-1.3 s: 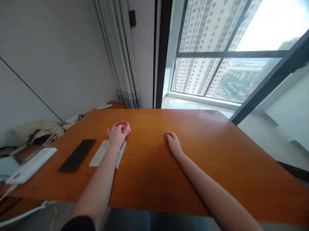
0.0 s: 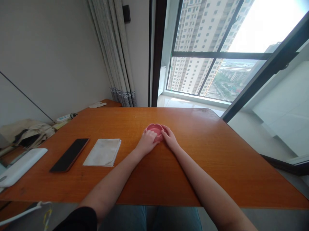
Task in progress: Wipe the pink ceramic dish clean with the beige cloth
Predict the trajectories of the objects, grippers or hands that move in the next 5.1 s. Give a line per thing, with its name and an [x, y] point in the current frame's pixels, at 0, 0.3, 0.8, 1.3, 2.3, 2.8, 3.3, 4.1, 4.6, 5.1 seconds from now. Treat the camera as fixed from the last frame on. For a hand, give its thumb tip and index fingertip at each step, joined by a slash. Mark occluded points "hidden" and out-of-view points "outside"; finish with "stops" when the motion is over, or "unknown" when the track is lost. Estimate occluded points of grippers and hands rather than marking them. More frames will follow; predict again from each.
pink ceramic dish: [155, 133] [155, 134] [154, 135] [154, 134] [155, 135] hidden hidden [149, 128] stops
beige cloth: [103, 152] [103, 152] [103, 152] [105, 151] [174, 120] [159, 133] [157, 134] stops
left hand: [160, 142]/[158, 137] [159, 143]/[158, 139] [125, 129]/[127, 125] [101, 147]/[95, 139] [148, 128]/[147, 126] unknown
right hand: [161, 131]/[160, 126] [161, 132]/[160, 127] [161, 132]/[159, 128] [168, 126]/[161, 128] [180, 118]/[173, 118] [149, 144]/[151, 138] [151, 138]/[150, 139] [153, 138]/[153, 139] stops

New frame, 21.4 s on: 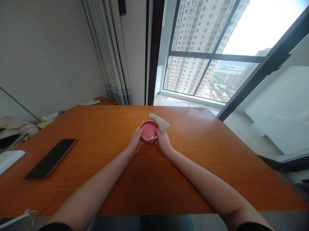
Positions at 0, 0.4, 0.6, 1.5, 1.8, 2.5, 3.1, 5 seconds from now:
pink ceramic dish: [149, 132] [152, 129] [150, 132] [143, 130] [149, 134] [149, 134] [148, 133] [144, 132]
beige cloth: [160, 124] [163, 120] [160, 123] [152, 138] [158, 134] [159, 134] [158, 135] [155, 139]
left hand: [144, 127]/[146, 126] [145, 128]/[147, 126] [144, 129]/[145, 125] [138, 128]/[137, 127] [143, 129]/[142, 126] [142, 130]/[141, 128] [142, 129]/[142, 126] [136, 130]/[137, 127]
right hand: [156, 129]/[155, 124] [159, 126]/[155, 122] [161, 123]/[155, 127] [153, 129]/[150, 128] [158, 126]/[154, 126] [158, 127]/[153, 127] [157, 126]/[152, 128] [156, 128]/[152, 127]

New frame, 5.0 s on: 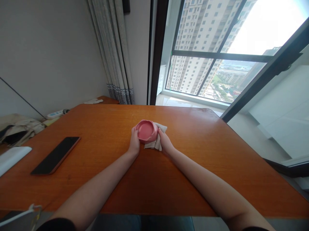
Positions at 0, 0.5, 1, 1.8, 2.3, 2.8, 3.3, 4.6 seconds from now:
pink ceramic dish: [146, 132] [151, 130] [195, 127] stops
beige cloth: [157, 139] [153, 148] [151, 141] [150, 143] [151, 144] [146, 138] [147, 138] [147, 135]
left hand: [138, 129]/[140, 126] [142, 129]/[142, 125] [159, 156]/[159, 149] [155, 148]/[155, 150] [155, 141]/[154, 142] [130, 124]/[130, 127] [129, 136]/[127, 131] [126, 134]/[124, 136]
right hand: [158, 128]/[154, 127] [156, 129]/[157, 120] [203, 125]/[202, 121] unknown

